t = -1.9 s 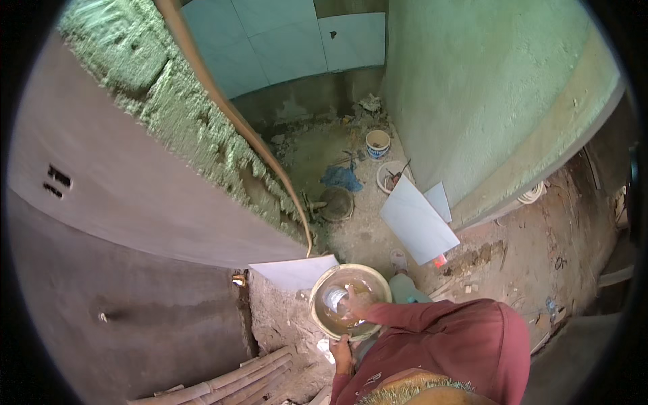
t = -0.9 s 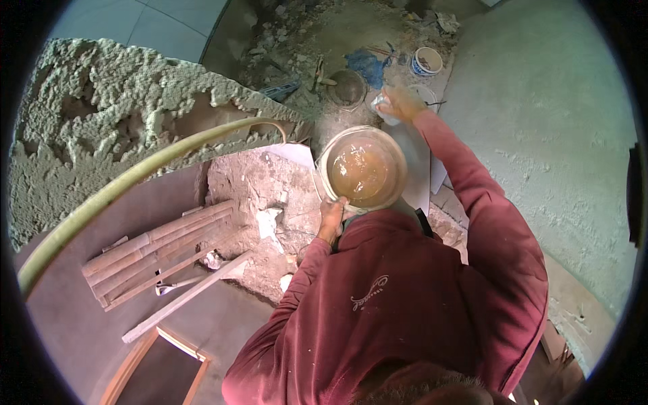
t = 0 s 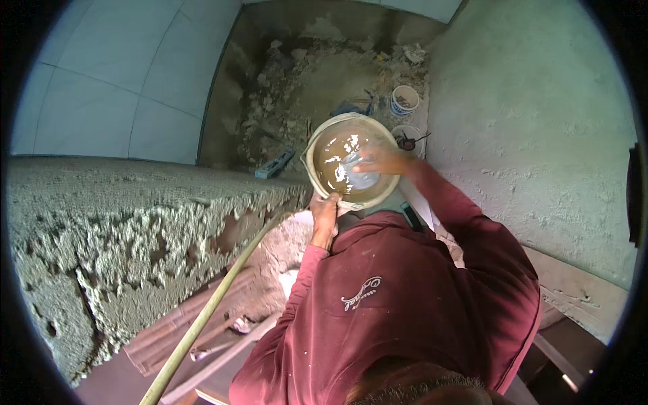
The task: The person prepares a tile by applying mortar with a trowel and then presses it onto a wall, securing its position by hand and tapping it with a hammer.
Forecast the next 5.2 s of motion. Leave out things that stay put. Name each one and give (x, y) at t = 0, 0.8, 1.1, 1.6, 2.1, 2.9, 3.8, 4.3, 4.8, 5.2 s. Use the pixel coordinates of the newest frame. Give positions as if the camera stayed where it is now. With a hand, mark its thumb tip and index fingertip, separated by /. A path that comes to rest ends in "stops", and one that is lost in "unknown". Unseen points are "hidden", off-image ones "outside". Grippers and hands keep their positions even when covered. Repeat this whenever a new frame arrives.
cream plastic water bucket: (352, 161) (299, 74) (280, 56) (272, 21) (274, 4) outside outside outside (289, 13) (290, 17)
clear plastic cup: (360, 170) (379, 13) outside hidden hidden hidden outside outside hidden outside
left hand: (335, 195)/(332, 184) (295, 102)/(293, 99) (275, 73)/(274, 76) (286, 12)/(284, 17) outside outside/(317, 2) (291, 2)/(289, 5) outside/(288, 2) (282, 25)/(280, 29) (286, 28)/(287, 32)
right hand: (358, 175)/(362, 161) (386, 27)/(397, 24) outside unknown

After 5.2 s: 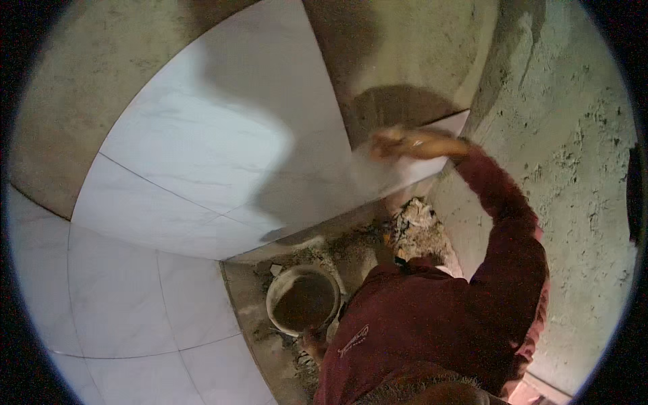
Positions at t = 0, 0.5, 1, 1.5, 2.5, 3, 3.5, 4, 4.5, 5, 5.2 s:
cream plastic water bucket: (303, 301) (357, 227) (314, 277) (283, 296) (281, 308) (315, 273) (327, 262) (321, 272) (329, 262) (350, 242) (347, 245)
clear plastic cup: (373, 170) (360, 200) (349, 225) (198, 36) (175, 187) (268, 219) (340, 271) (59, 86) (331, 245) (348, 238) (310, 223)
left hand: (310, 326)/(312, 322) (331, 292)/(327, 293) (335, 301)/(327, 297) (288, 321)/(287, 321) (287, 328)/(289, 326) (323, 303)/(320, 300) (330, 294)/(322, 289) (326, 298)/(321, 299) (329, 296)/(322, 293) (346, 272)/(348, 271) (345, 273)/(348, 275)
right hand: (387, 170)/(378, 163) (324, 266)/(324, 260) (374, 230)/(371, 227) (208, 9)/outside (161, 102)/(189, 76) (270, 184)/(258, 180) (321, 267)/(323, 260) (81, 52)/(93, 37) (314, 240)/(321, 231) (342, 232)/(342, 226) (302, 214)/(303, 204)

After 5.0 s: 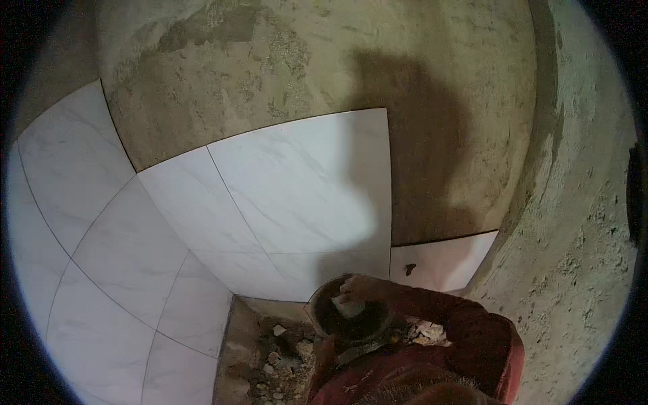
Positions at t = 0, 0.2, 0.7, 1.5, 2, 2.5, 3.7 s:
cream plastic water bucket: (349, 311) (346, 313) (329, 323) (365, 297) (367, 313) (377, 313) (391, 352)
clear plastic cup: (348, 305) (325, 262) (451, 6) (375, 294) (399, 304) (515, 228) (401, 347)
left hand: (336, 334)/(338, 336) (335, 336)/(337, 340) (326, 349)/(321, 348) (341, 312)/(344, 306) (338, 320)/(341, 315) (353, 321)/(356, 315) (355, 345)/(359, 342)
right hand: (345, 298)/(347, 295) (321, 256)/(324, 252) outside (381, 293)/(384, 292) (396, 306)/(404, 308) (520, 232)/(531, 228) (384, 320)/(391, 318)

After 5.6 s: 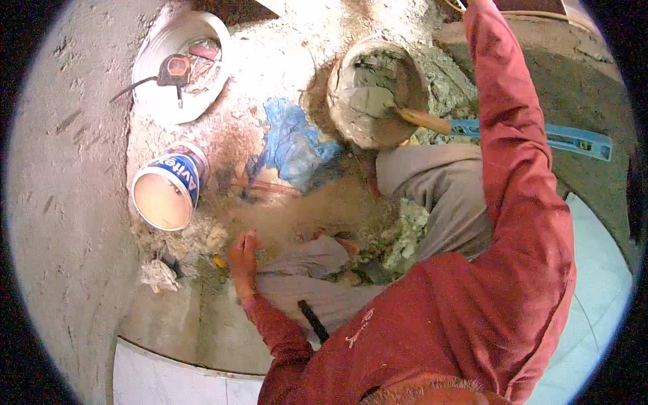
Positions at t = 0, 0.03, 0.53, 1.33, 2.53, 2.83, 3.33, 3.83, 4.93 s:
wooden-handled trowel: (410, 116) (410, 116) (410, 116) (412, 73) (387, 40) (389, 81) (400, 89) (377, 63) (427, 55)
mortar-coated bucket: (378, 93) (378, 93) (378, 93) (377, 69) (381, 70) (380, 70) (381, 72) (377, 73) (386, 77)
left hand: (251, 233)/(253, 234) (249, 226)/(252, 230) (267, 136)/(272, 135) (333, 87)/(330, 79) (350, 84)/(344, 77) (354, 87)/(342, 78) (357, 86)/(348, 76) (352, 94)/(344, 75) (364, 100)/(344, 72)
right hand: outside outside (409, 30)/(409, 39) (414, 81)/(425, 59) (414, 40)/(414, 39) (413, 84)/(412, 77) (419, 98)/(422, 95) (402, 75)/(404, 69) (444, 62)/(443, 57)

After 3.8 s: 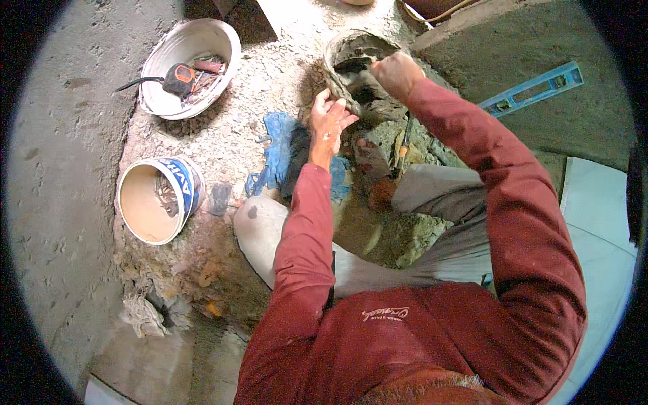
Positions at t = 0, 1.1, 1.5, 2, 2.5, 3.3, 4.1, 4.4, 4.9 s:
cream plastic water bucket: (357, 2) (357, 2) (357, 2) outside outside stops
wooden-handled trowel: (364, 65) (404, 52) (396, 102) (430, 81) stops
large white tile with reddish back: (275, 15) (275, 15) (275, 15) (275, 15) outside outside outside outside (405, 7)
mortar-coated bucket: (367, 75) (375, 75) (366, 78) (379, 63) stops
left hand: (347, 99)/(336, 88) (358, 104)/(336, 85) (360, 109)/(336, 88) (299, 112)/(292, 110) (248, 161)/(251, 140) outside (306, 61)/(290, 48) (311, 61)/(321, 53) (306, 88)/(317, 83)
right hand: (388, 75)/(388, 71) (420, 58)/(418, 55) (411, 110)/(412, 108) outside outside outside unknown

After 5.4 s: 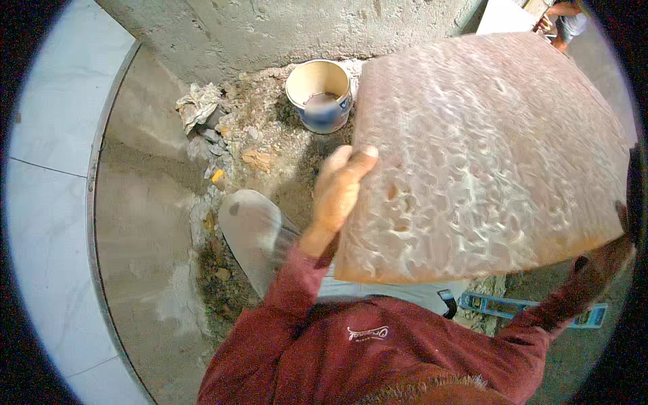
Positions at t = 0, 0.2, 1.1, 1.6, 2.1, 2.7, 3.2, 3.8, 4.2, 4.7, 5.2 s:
wooden-handled trowel: (502, 227) (502, 227) (502, 227) (502, 227) (492, 218) (507, 212) (492, 223) (488, 231) (489, 216) (482, 131) (428, 50)
large white tile with reddish back: (481, 157) (423, 121) (364, 129) (355, 119) (340, 117) (362, 123) stops
mortar-coated bucket: (486, 191) (486, 191) (486, 191) (486, 191) (486, 191) (486, 191) (487, 200) (489, 204) (481, 198) stops
left hand: (371, 146)/(376, 157) (323, 121)/(325, 126) (290, 123)/(284, 129) (282, 116)/(277, 120) (275, 117)/(263, 118) (433, 196)/(431, 195) (452, 206)/(449, 198) (458, 208)/(459, 198) (444, 202)/(448, 193) (290, 110)/(276, 101) (298, 121)/(289, 127)

